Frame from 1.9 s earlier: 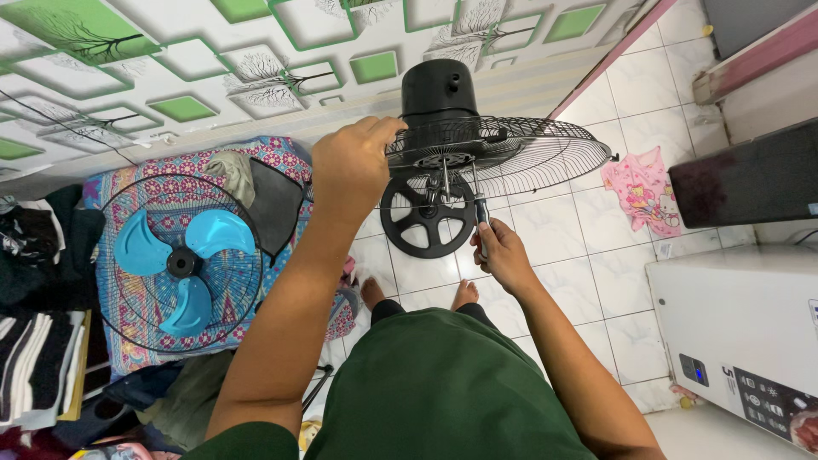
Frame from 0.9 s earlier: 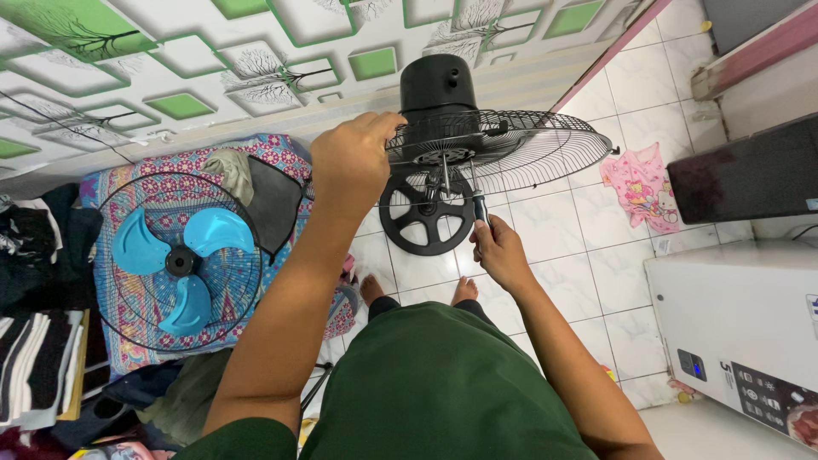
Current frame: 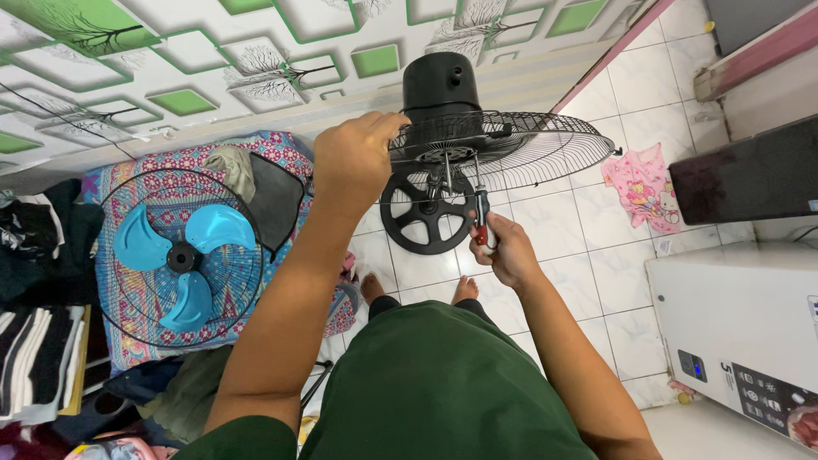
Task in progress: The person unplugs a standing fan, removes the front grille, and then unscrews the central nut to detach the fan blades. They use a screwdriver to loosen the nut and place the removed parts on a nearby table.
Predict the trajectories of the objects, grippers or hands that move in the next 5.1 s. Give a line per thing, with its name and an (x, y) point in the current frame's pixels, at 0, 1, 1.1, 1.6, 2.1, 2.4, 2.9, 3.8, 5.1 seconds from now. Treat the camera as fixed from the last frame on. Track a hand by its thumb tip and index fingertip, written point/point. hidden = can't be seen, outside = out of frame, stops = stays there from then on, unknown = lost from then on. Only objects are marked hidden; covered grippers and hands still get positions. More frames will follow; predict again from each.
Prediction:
left hand: (390, 129)/(404, 121) (384, 131)/(402, 117) (383, 132)/(402, 116) (385, 128)/(403, 118) (385, 132)/(405, 118) (382, 132)/(403, 118) (386, 135)/(405, 125) (388, 137)/(406, 128) (425, 229)/(408, 240)
right hand: (491, 213)/(473, 218) (487, 214)/(487, 217) (494, 212)/(482, 221) (485, 208)/(483, 215) (484, 206)/(485, 217) (494, 208)/(477, 215) (498, 198)/(477, 215) (473, 208)/(483, 211) (476, 205)/(474, 208)

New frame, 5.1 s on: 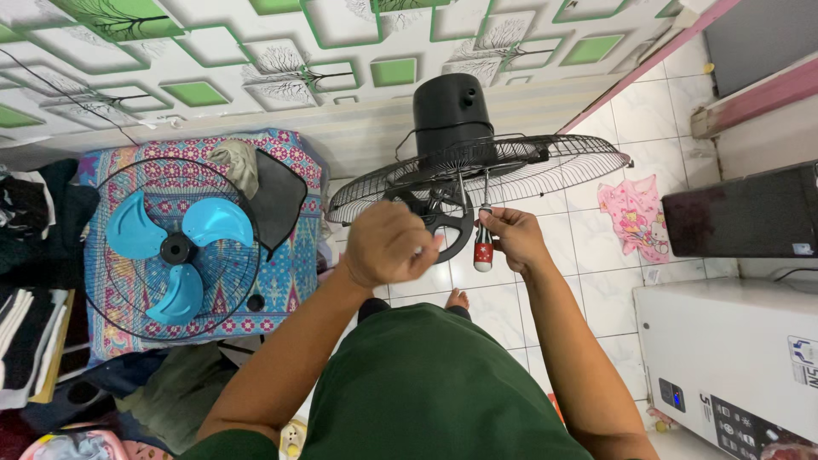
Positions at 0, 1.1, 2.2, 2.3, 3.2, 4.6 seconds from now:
screwdriver with red, black and white handle: (484, 227) (495, 232) (495, 229) (493, 231) (461, 254) (280, 289)
small metal screw: hidden hidden (490, 174) (489, 176) (492, 231) hidden
left hand: (442, 232)/(425, 241) (511, 248)/(507, 253) (494, 243)/(502, 248) (494, 243)/(503, 249) (479, 269)/(476, 268) (300, 284)/(299, 286)
right hand: (484, 214)/(482, 217) (491, 210)/(493, 213) (494, 173)/(492, 176) (493, 175)/(492, 179) (495, 231)/(489, 226) (275, 290)/(282, 277)

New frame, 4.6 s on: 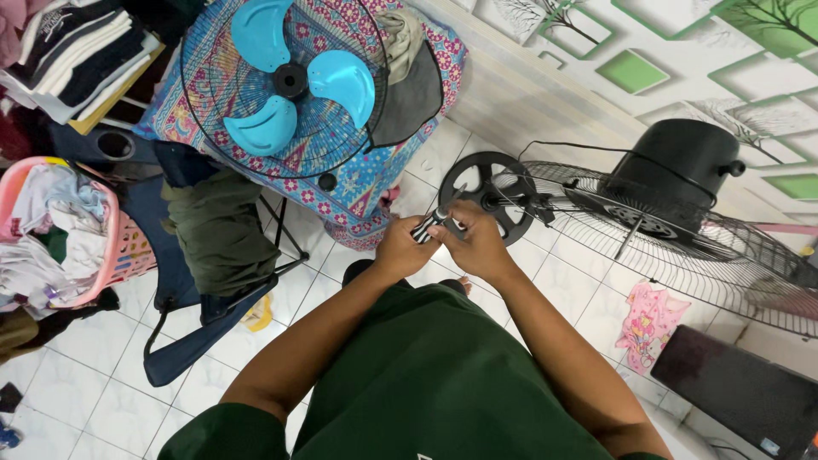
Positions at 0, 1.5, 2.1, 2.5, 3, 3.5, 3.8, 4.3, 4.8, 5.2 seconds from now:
screwdriver with red, black and white handle: (426, 227) (472, 236) (579, 281) (588, 275) (623, 271) (586, 258) stops
left hand: (443, 235)/(435, 233) (372, 194)/(364, 190) (534, 158)/(526, 129) (653, 233)/(700, 172) (677, 194)/(716, 193) (686, 184)/(724, 189) (676, 186)/(718, 188) (681, 185)/(719, 188) (689, 193)/(720, 190) (686, 190)/(722, 193)
right hand: (430, 230)/(441, 221) (468, 241)/(470, 234) (581, 292)/(573, 277) (590, 287)/(582, 271) (625, 280)/(614, 265) (586, 270)/(577, 258) (584, 262)/(575, 251) (581, 258)/(573, 247) (593, 259)/(579, 248) (591, 257)/(577, 251)

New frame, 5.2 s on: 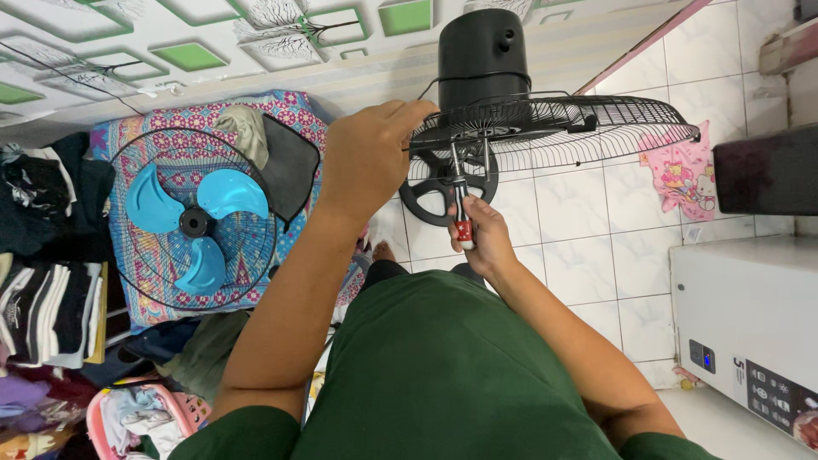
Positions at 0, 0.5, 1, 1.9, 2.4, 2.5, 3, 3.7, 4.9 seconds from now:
screwdriver with red, black and white handle: (461, 202) (460, 199) (459, 199) (447, 198) (451, 204) (452, 203) (445, 200) (448, 199) (448, 190)
left hand: (410, 127)/(432, 110) (404, 136)/(431, 112) (413, 132)/(433, 116) (461, 245)/(440, 235) (452, 235)/(462, 234) (446, 234)/(459, 233) (442, 225)/(450, 230) (440, 219)/(452, 227) (440, 215)/(453, 222)
right hand: (470, 198)/(457, 201) (459, 194)/(455, 196) (456, 195)/(466, 192) (452, 197)/(447, 196) (460, 200)/(442, 201) (454, 197)/(441, 201) (451, 197)/(437, 203) (445, 198)/(439, 202) (448, 207)/(444, 208)

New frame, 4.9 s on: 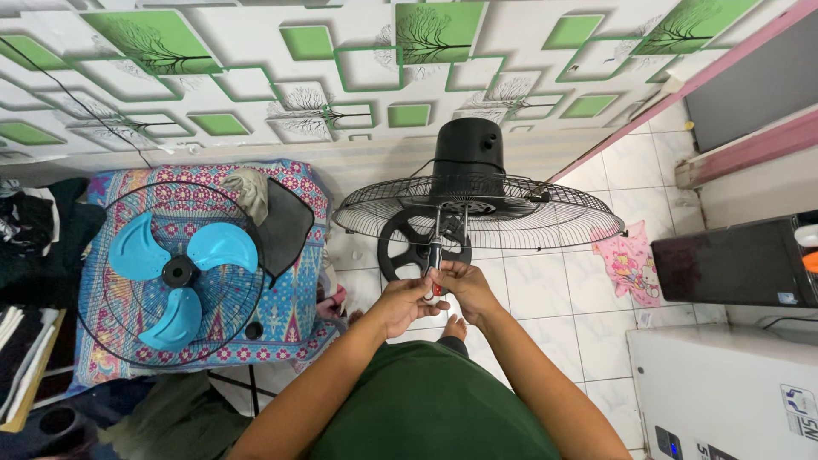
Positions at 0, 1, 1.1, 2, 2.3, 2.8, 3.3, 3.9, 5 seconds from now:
screwdriver with red, black and white handle: (435, 256) (432, 258) (431, 259) (429, 274) (408, 294) (357, 312) (329, 307) (337, 305) (399, 291)
small metal screw: hidden (437, 208) (437, 209) (433, 224) (389, 248) (315, 300) (259, 340) hidden hidden
left hand: (427, 277)/(437, 285) (439, 209)/(440, 213) (438, 207)/(440, 210) (426, 222)/(433, 224) (384, 242)/(393, 246) (289, 304)/(296, 298) (261, 328)/(259, 327) (259, 323)/(257, 321) (305, 250)/(291, 241)
right hand: (434, 270)/(430, 272) (430, 278)/(421, 265) (428, 280)/(422, 265) (424, 295)/(422, 277) (408, 315)/(404, 297) (360, 331)/(355, 314) (333, 327)/(331, 315) (338, 323)/(338, 310) (401, 311)/(398, 296)

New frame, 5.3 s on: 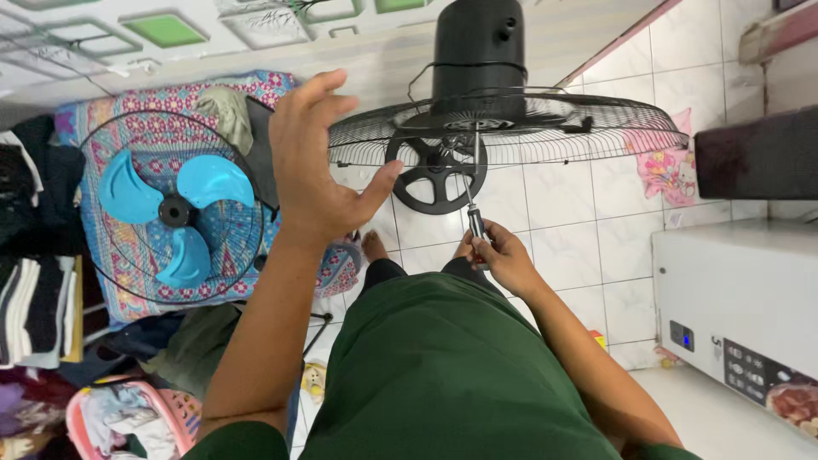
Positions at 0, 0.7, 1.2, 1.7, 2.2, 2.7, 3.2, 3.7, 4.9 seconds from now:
screwdriver with red, black and white handle: (476, 221) (478, 201) stops
left hand: (397, 164)/(350, 111) (452, 125)/(488, 95) (466, 118)/(489, 90) (475, 117)/(492, 96) (477, 120)/(494, 94) (473, 117)/(491, 93) stops
right hand: (476, 239)/(468, 230) (478, 213)/(469, 206) (481, 212)/(472, 201) (484, 211)/(475, 202) (490, 208)/(476, 206) (486, 208)/(475, 203) (483, 211)/(476, 201) (482, 213)/(473, 204) (488, 206)/(472, 198)

